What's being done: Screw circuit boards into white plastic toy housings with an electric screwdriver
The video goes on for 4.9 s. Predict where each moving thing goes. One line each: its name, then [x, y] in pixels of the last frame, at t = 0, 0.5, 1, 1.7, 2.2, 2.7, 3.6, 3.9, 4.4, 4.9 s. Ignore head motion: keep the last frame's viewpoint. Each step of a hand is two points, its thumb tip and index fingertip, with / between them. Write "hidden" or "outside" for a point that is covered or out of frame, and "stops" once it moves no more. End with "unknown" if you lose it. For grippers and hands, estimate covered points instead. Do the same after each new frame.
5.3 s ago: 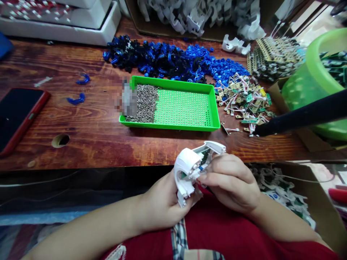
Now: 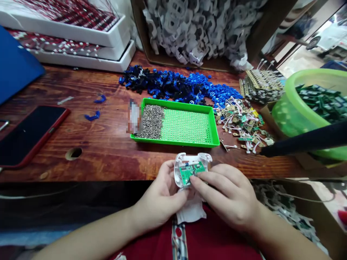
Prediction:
white plastic toy housing: [191, 188] [181, 192] [175, 185] [177, 175] [179, 188] [179, 186] [180, 185] [180, 184] [177, 185] [168, 183]
large green circuit board: [192, 173] [191, 179] [178, 170] [184, 165] [184, 171] [181, 169] [181, 174] [180, 171] [177, 171] [172, 161]
left hand: [196, 186]/[186, 163] [186, 190]/[184, 163] [182, 185]/[178, 160] [186, 187]/[176, 160] [186, 188]/[180, 161] [185, 187]/[179, 162] [183, 181]/[178, 166] [182, 179]/[178, 163] [180, 178]/[179, 163] [172, 163]/[174, 157]
right hand: [207, 192]/[196, 184] [207, 189]/[197, 187] [196, 182]/[188, 177] [183, 180]/[185, 179] [195, 186]/[194, 186] [189, 185]/[186, 179] [192, 178]/[193, 169] [191, 175]/[193, 163] [185, 170]/[182, 164] [199, 130]/[199, 120]

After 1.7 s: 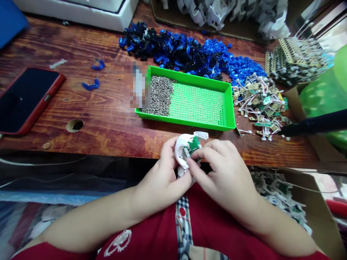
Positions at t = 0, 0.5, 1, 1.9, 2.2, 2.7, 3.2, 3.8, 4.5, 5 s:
white plastic toy housing: [185, 155] [187, 169] [188, 167] [188, 166] [188, 164] [184, 166] [175, 163] [169, 160] [173, 157] [182, 157]
large green circuit board: [194, 146] [193, 152] [190, 150] [190, 155] [189, 152] [185, 151] [180, 141] [172, 139] [170, 136] [180, 137]
small round blue plastic insert: hidden hidden hidden hidden hidden hidden hidden hidden [197, 119] [180, 167]
left hand: [195, 169]/[185, 140] [195, 169]/[189, 141] [194, 168]/[188, 142] [193, 162]/[188, 146] [191, 160]/[187, 143] [189, 159]/[188, 143] [181, 142]/[183, 137] [175, 159]/[177, 143] [182, 171]/[174, 138] [192, 170]/[180, 137]
right hand: [192, 161]/[194, 160] [204, 168]/[203, 168] [198, 166]/[194, 160] [201, 159]/[204, 151] [201, 156]/[203, 145] [194, 151]/[191, 144] [216, 106]/[216, 96] [207, 75]/[210, 73] [200, 115]/[199, 113] [191, 173]/[183, 168]

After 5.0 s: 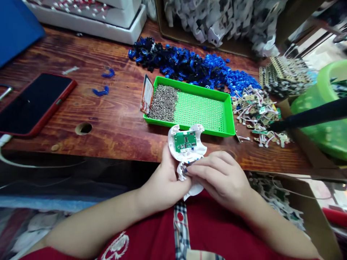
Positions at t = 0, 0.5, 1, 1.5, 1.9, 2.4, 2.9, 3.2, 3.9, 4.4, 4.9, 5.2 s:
white plastic toy housing: [187, 160] [189, 160] [189, 155] [190, 153] [191, 155] [192, 156] [190, 155] [189, 157] [192, 159] stops
large green circuit board: [185, 142] [189, 141] [187, 138] [188, 136] [189, 138] [191, 139] [188, 138] [186, 140] [191, 143] [196, 142] stops
small round blue plastic insert: [185, 170] [188, 166] [189, 161] [188, 159] [189, 162] [189, 163] [189, 162] [187, 163] [192, 163] [188, 162] stops
small circuit board with wire: hidden hidden hidden hidden hidden hidden hidden hidden [247, 137] [231, 144] [215, 146] [214, 142]
left hand: [197, 173]/[185, 142] [195, 169]/[191, 145] [198, 167]/[192, 143] [195, 164]/[193, 146] [198, 167]/[195, 150] [196, 178]/[196, 147] [198, 168]/[194, 145] [196, 166]/[191, 148] [197, 187]/[172, 141] [190, 184]/[171, 132] [204, 148]/[214, 142] [206, 141]/[209, 141]
right hand: [196, 176]/[189, 171] [199, 177]/[193, 170] [199, 170]/[193, 164] [197, 169]/[193, 162] [198, 170]/[193, 163] [196, 170]/[193, 163] [198, 174]/[195, 165] [233, 152]/[236, 144] [248, 146]/[252, 138] [234, 151]/[245, 141] [218, 153]/[222, 144] [217, 149]/[218, 144]

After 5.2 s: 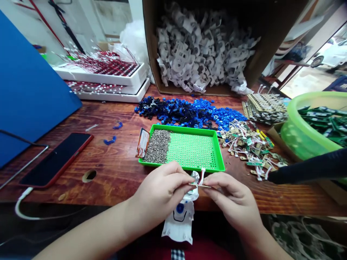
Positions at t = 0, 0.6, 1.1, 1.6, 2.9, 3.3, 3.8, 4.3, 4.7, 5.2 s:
small circuit board with wire: [201, 185] [216, 174] [223, 172] [220, 178] [185, 189] [188, 187] [185, 187] [184, 187] [185, 188] [181, 191]
black and blue plastic visor piece: hidden hidden [192, 119] [182, 196] [179, 193] [181, 196] [180, 194] [178, 191] [181, 196] [179, 199]
left hand: [191, 186]/[196, 184] [197, 121]/[198, 117] [198, 124]/[198, 122] [177, 208]/[184, 204] [188, 206]/[178, 173] [189, 209]/[180, 177] [186, 208]/[178, 178] [182, 200]/[181, 181] [181, 198]/[181, 189] [181, 195]/[179, 190]
right hand: [206, 191]/[204, 187] [221, 181]/[224, 175] [227, 180]/[230, 173] [223, 188]/[232, 178] [192, 199]/[193, 189] [194, 196]/[196, 186] [191, 202]/[192, 190] [193, 203]/[190, 189] [192, 207]/[188, 193] [185, 217]/[185, 192]

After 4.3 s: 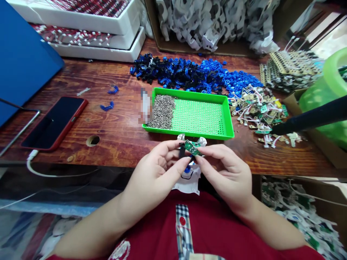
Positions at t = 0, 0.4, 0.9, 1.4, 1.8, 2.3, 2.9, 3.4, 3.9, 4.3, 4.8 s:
white plastic toy housing: [189, 166] [189, 166] [189, 166] [189, 166] [188, 165] [191, 173] [189, 168] [187, 167] [182, 162] [189, 162] [189, 162]
large green circuit board: [192, 147] [192, 147] [192, 147] [192, 147] [187, 149] [189, 155] [188, 150] [187, 151] [183, 147] [188, 149] [189, 148]
small round blue plastic insert: [188, 170] [188, 170] [188, 170] [188, 170] [187, 169] [190, 179] hidden hidden hidden hidden hidden
small circuit board with wire: [192, 148] [192, 149] [189, 151] [204, 142] [193, 150] [205, 149] [194, 170] [186, 176] [180, 171] [189, 174] [189, 173]
black and blue plastic visor piece: [185, 152] [188, 157] [187, 158] [205, 147] [193, 156] [204, 156] [195, 179] [188, 183] [181, 177] [189, 179] [189, 178]
left hand: [191, 159]/[188, 143] [189, 158]/[189, 150] [189, 155]/[186, 150] [174, 179]/[175, 169] [181, 184]/[178, 158] [194, 189]/[192, 163] [193, 185]/[190, 159] [192, 189]/[189, 156] [185, 176]/[185, 156] [187, 181]/[186, 157] [186, 179]/[187, 158]
right hand: [200, 163]/[198, 150] [199, 166]/[196, 153] [192, 174]/[194, 152] [204, 160]/[209, 140] [198, 167]/[196, 149] [205, 167]/[209, 147] [204, 189]/[200, 167] [202, 193]/[193, 175] [201, 189]/[190, 172] [199, 182]/[194, 174] [197, 178]/[192, 164]

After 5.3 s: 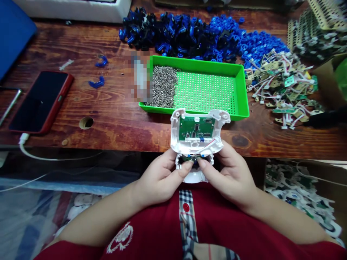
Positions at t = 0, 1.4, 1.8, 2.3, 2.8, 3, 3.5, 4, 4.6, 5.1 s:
large green circuit board: [196, 129] [199, 128] [196, 126] [199, 130] [190, 124] [193, 126] [199, 130] [197, 129] [200, 129] [196, 129]
small circuit board with wire: [194, 157] [197, 158] [195, 154] [196, 159] [193, 151] [197, 152] [192, 158] [193, 155] [191, 157] [188, 154]
black and blue plastic visor piece: [194, 163] [197, 163] [195, 159] [196, 164] [194, 158] [193, 159] [189, 164] [188, 159] [188, 159] [185, 156]
left hand: [192, 164]/[198, 141] [195, 164]/[202, 148] [193, 163]/[198, 143] [194, 167]/[200, 146] [194, 159]/[198, 142] [196, 165]/[200, 142] [190, 170]/[202, 152] [195, 165]/[198, 140] [197, 166]/[202, 141] [192, 162]/[197, 143]
right hand: [201, 163]/[197, 144] [200, 170]/[198, 147] [205, 169]/[198, 152] [207, 163]/[200, 154] [214, 166]/[214, 156] [202, 172]/[198, 165] [196, 172]/[199, 176] [198, 174]/[193, 169] [204, 168]/[194, 156] [201, 167]/[192, 155]

